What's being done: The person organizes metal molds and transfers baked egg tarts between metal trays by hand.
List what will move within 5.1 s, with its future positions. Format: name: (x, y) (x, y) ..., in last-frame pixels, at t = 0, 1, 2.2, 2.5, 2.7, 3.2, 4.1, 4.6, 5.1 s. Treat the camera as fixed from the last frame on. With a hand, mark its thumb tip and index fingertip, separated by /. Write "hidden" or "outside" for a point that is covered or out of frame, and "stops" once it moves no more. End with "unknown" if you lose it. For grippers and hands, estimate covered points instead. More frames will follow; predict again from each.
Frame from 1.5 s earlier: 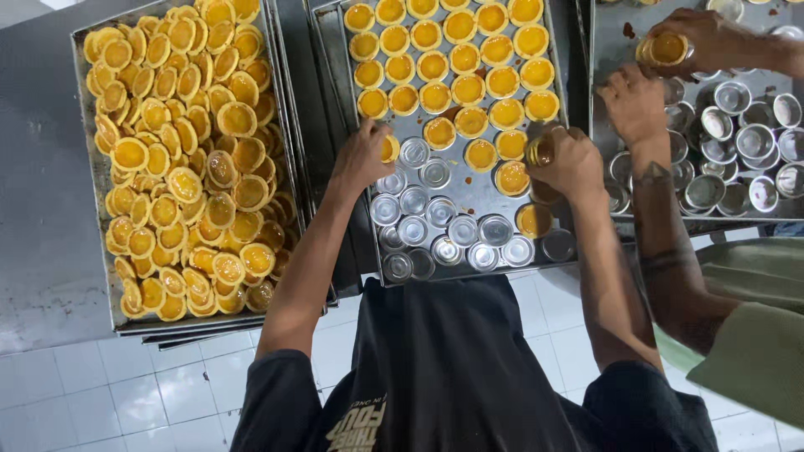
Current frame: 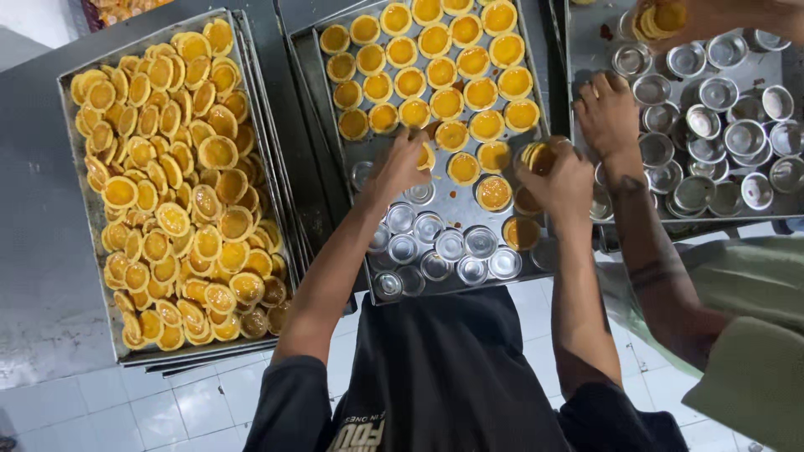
stack of egg tarts: (423, 156) (354, 123) (366, 121) (383, 117) (384, 121) (384, 138) (384, 153) (395, 131) (418, 114)
stack of egg tarts: (538, 158) (492, 164) (467, 100) (470, 105) (471, 111) (453, 95) (436, 107) (434, 172) (431, 236)
left hand: (426, 175)/(424, 143) (361, 136)/(347, 105) (388, 134)/(364, 106) (397, 133)/(378, 93) (395, 137)/(380, 100) (391, 154)/(381, 120) (396, 171)/(382, 142) (407, 145)/(390, 114) (422, 135)/(416, 96)
right hand: (520, 166)/(549, 146) (485, 180)/(500, 145) (453, 116)/(471, 76) (466, 124)/(477, 80) (466, 129)/(478, 91) (449, 112)/(455, 76) (431, 121)/(439, 90) (423, 192)/(426, 166) (421, 253)/(427, 225)

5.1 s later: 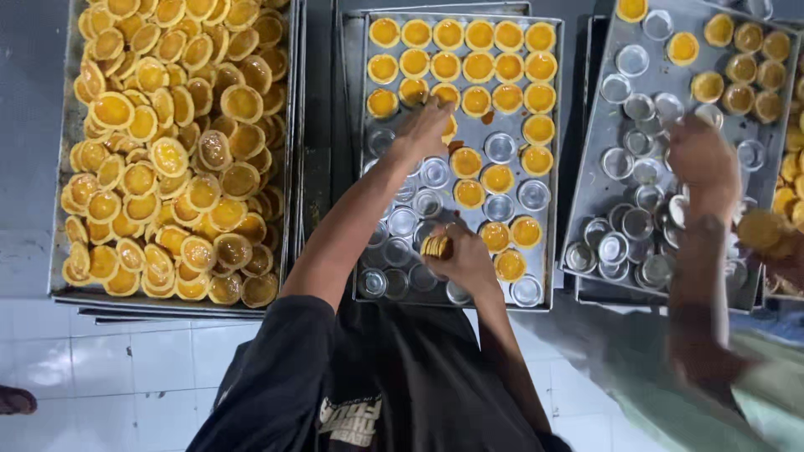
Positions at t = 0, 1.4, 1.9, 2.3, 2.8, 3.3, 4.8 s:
stack of egg tarts: (447, 128) (198, 100) (195, 102) (180, 102) (150, 102) (149, 107) (57, 147)
stack of egg tarts: (437, 246) (368, 260) (340, 272) (330, 273) (324, 271) (321, 269) (307, 269)
left hand: (445, 148)/(450, 111) (221, 119)/(193, 88) (224, 125)/(189, 86) (206, 119)/(179, 87) (180, 117)/(143, 86) (180, 118)/(140, 90) (81, 154)/(75, 131)
right hand: (424, 260)/(436, 235) (365, 264)/(370, 242) (337, 273)/(346, 255) (322, 273)/(334, 253) (318, 268)/(328, 251) (313, 268)/(325, 249) (297, 266)/(308, 249)

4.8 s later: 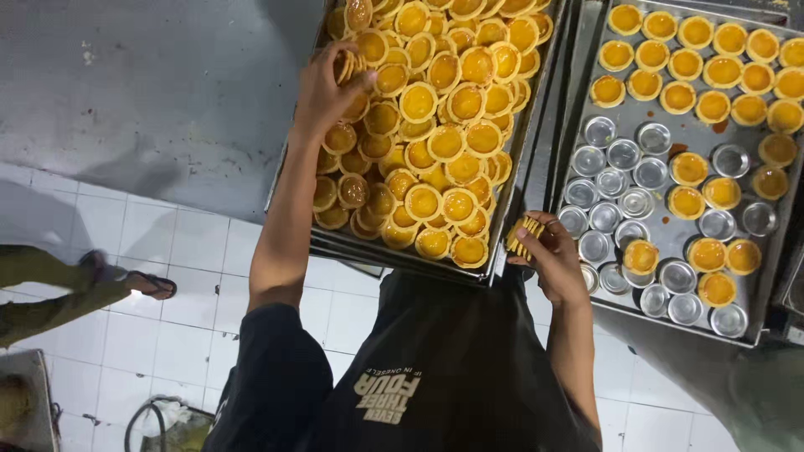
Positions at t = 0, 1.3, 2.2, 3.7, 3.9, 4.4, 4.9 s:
stack of egg tarts: (348, 65) (352, 67) (377, 74) (414, 92) (394, 93) (360, 111) (356, 123)
stack of egg tarts: (525, 236) (523, 234) (523, 233) (526, 235) (525, 236) (526, 238) (461, 165)
left hand: (374, 75)/(359, 55) (367, 87)/(354, 50) (407, 89)/(389, 57) (442, 119)/(429, 72) (420, 109)/(406, 69) (391, 126)/(371, 83) (380, 142)/(355, 101)
right hand: (520, 230)/(525, 217) (513, 226)/(523, 213) (514, 226)/(523, 213) (520, 227)/(527, 215) (519, 228)/(527, 215) (523, 231)/(530, 213) (443, 188)/(465, 149)

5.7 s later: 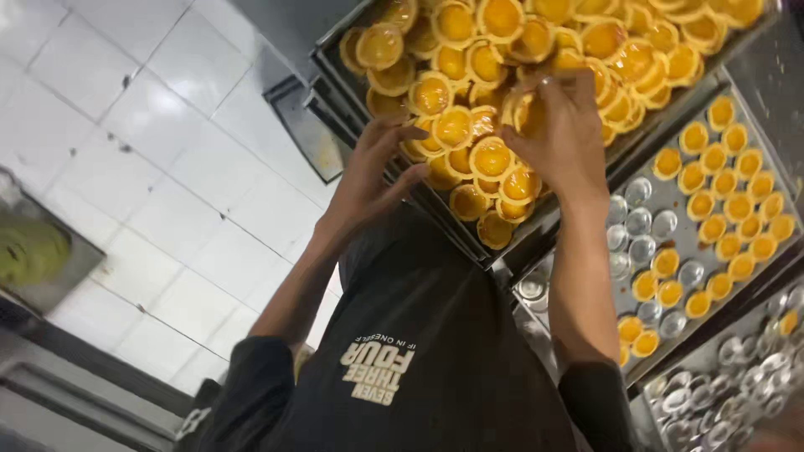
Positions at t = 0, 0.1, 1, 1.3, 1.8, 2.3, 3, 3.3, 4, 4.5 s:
stack of egg tarts: (528, 114) (525, 114) (509, 72) (513, 69) (473, 45) (506, 80) hidden hidden hidden hidden
single egg tart: (596, 308) (596, 308) (596, 308) (596, 308) (596, 308) (596, 308) (601, 312) (633, 317) (626, 321) (602, 312)
left hand: (427, 167)/(425, 136) (425, 169)/(423, 137) (411, 167)/(410, 136) (407, 167)/(407, 136) (404, 164)/(406, 137) (412, 165)/(409, 136) (595, 257)/(611, 247) (646, 331)/(668, 326) (621, 314)/(620, 304) (591, 297)/(582, 286)
right hand: (500, 130)/(520, 94) (498, 133)/(518, 95) (486, 85)/(504, 50) (498, 77)/(500, 43) (465, 54)/(470, 24) (485, 90)/(499, 59) (592, 305)/(612, 297) (606, 312)/(639, 306) (598, 319)/(644, 313) (591, 316)/(623, 306)

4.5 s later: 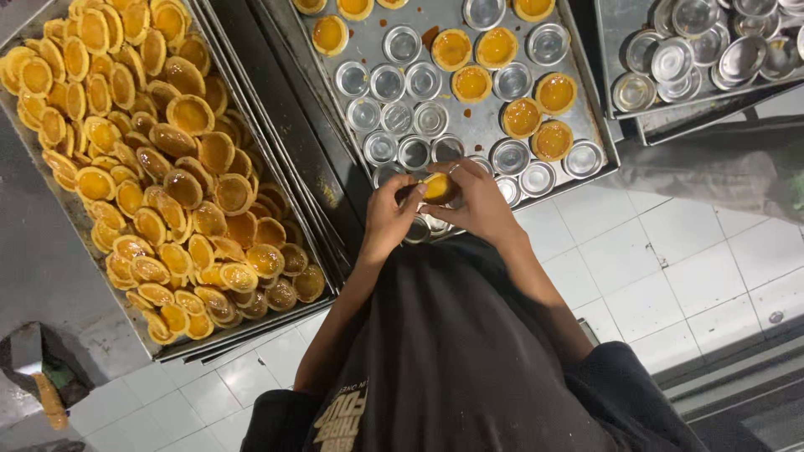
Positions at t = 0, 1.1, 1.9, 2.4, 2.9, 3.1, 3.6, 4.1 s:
single egg tart: (436, 187) (425, 187) (404, 173) (392, 180) (395, 175) (397, 174) stops
left hand: (423, 186)/(419, 181) (402, 181)/(401, 165) (394, 175)/(381, 159) (384, 177)/(376, 167) (386, 181)/(379, 166) (390, 180)/(380, 163) (396, 178)/(389, 164) (404, 182)/(395, 163)
right hand: (426, 210)/(427, 171) (436, 174)/(439, 179) (417, 179)/(421, 180) (416, 177)/(418, 182) (411, 176)/(415, 188) (414, 175)/(416, 189) (415, 182)/(418, 189) (421, 169)/(420, 180)

